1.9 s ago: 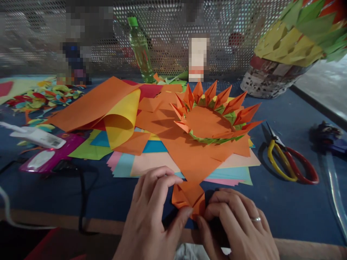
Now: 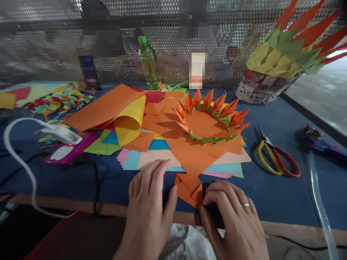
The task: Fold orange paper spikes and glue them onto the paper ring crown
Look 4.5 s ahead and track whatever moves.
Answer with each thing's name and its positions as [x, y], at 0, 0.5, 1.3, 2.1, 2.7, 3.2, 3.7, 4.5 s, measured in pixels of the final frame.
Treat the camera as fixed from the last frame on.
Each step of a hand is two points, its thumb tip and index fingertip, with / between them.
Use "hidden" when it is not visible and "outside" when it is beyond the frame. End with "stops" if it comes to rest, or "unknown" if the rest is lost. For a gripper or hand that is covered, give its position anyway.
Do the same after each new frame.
small folded orange paper spike: [190, 190] [189, 191] [204, 195] [208, 195] [206, 191] stops
left hand: [169, 185]/[170, 162] [187, 221]/[199, 213] [189, 219]/[199, 212] [189, 224]/[200, 213] [190, 219]/[198, 216] [189, 219]/[194, 217] [192, 224]/[200, 214] [190, 216]/[198, 212]
right hand: [207, 205]/[207, 205] [213, 202]/[210, 196] [219, 210]/[209, 206] [214, 209]/[209, 209] [208, 209]/[202, 211] [210, 203]/[209, 208] [208, 201]/[209, 207] [210, 199]/[215, 203]

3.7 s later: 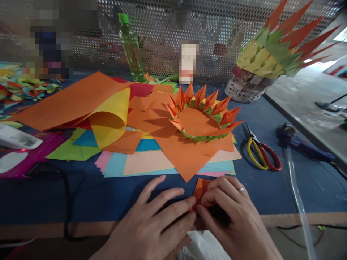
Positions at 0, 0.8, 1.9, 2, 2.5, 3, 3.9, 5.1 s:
small folded orange paper spike: [201, 192] [202, 192] [201, 191] [201, 191] [203, 192] [204, 194] [206, 195] [189, 222]
left hand: [190, 232]/[196, 218] [187, 224]/[194, 216] [189, 224]/[196, 214] [191, 226]/[197, 212] [192, 222]/[195, 216] [188, 222]/[194, 217] [186, 220]/[197, 219] [182, 208]/[184, 190]
right hand: [203, 203]/[205, 209] [206, 200]/[212, 204] [204, 200]/[209, 205] [204, 200]/[209, 205] [210, 193]/[211, 194] [218, 191]/[214, 191] [223, 186]/[211, 179] [207, 218]/[203, 185]

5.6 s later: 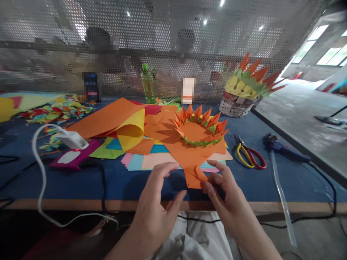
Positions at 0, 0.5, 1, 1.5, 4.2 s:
small folded orange paper spike: [196, 178] [196, 186] [190, 188] stops
left hand: [177, 186]/[178, 168] [185, 193]/[192, 192] [185, 193]/[189, 193] [182, 194]/[188, 195] unknown
right hand: [207, 182]/[208, 165] [200, 190]/[196, 178] [199, 198]/[193, 195] [200, 197]/[195, 199] [199, 193]/[201, 199]

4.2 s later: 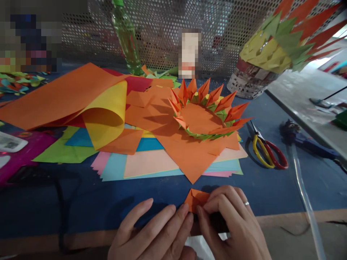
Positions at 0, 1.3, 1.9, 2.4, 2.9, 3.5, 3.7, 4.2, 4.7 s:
small folded orange paper spike: [196, 200] [201, 205] [203, 224] [196, 220] [194, 219] [198, 208] [199, 206] stops
right hand: [206, 207]/[211, 219] [219, 203]/[215, 193] [220, 207]/[218, 218] [217, 243]/[213, 194] [209, 237]/[208, 194] [218, 211]/[209, 188] [215, 209]/[206, 193] [227, 222]/[205, 217] [225, 224]/[211, 222]

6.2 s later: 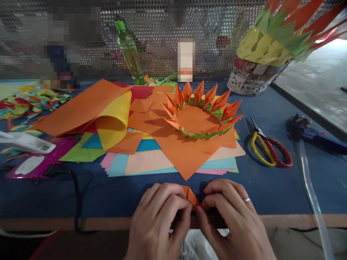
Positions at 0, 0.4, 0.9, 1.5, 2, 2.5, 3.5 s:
left hand: [182, 204]/[185, 215] [180, 202]/[186, 203] [176, 200]/[185, 191] [179, 216]/[189, 203] [201, 246]/[196, 208] [183, 222]/[189, 203] [178, 231]/[187, 210]
right hand: [205, 205]/[205, 210] [207, 204]/[207, 204] [211, 206]/[204, 203] [211, 211]/[197, 200] [212, 207]/[199, 197] [211, 208]/[199, 196] [195, 233]/[193, 205]

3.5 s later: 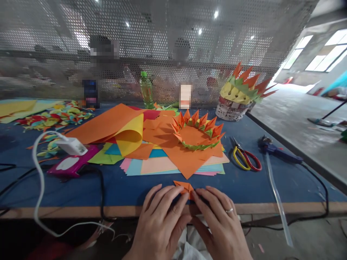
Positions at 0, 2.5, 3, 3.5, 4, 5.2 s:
small folded orange paper spike: [187, 189] [205, 196] [207, 140] [195, 140] [196, 142] [197, 147]
dark blue hot glue gun: [278, 152] [285, 145] [283, 149] [251, 157] hidden [234, 168]
left hand: [183, 209]/[190, 194] [208, 185]/[204, 193] [212, 136]/[209, 141] [197, 134]/[196, 140] [199, 136]/[196, 146] [203, 142]/[199, 152]
right hand: [195, 213]/[193, 194] [278, 148]/[277, 145] [276, 156]/[267, 165] [235, 166]/[230, 163] unknown

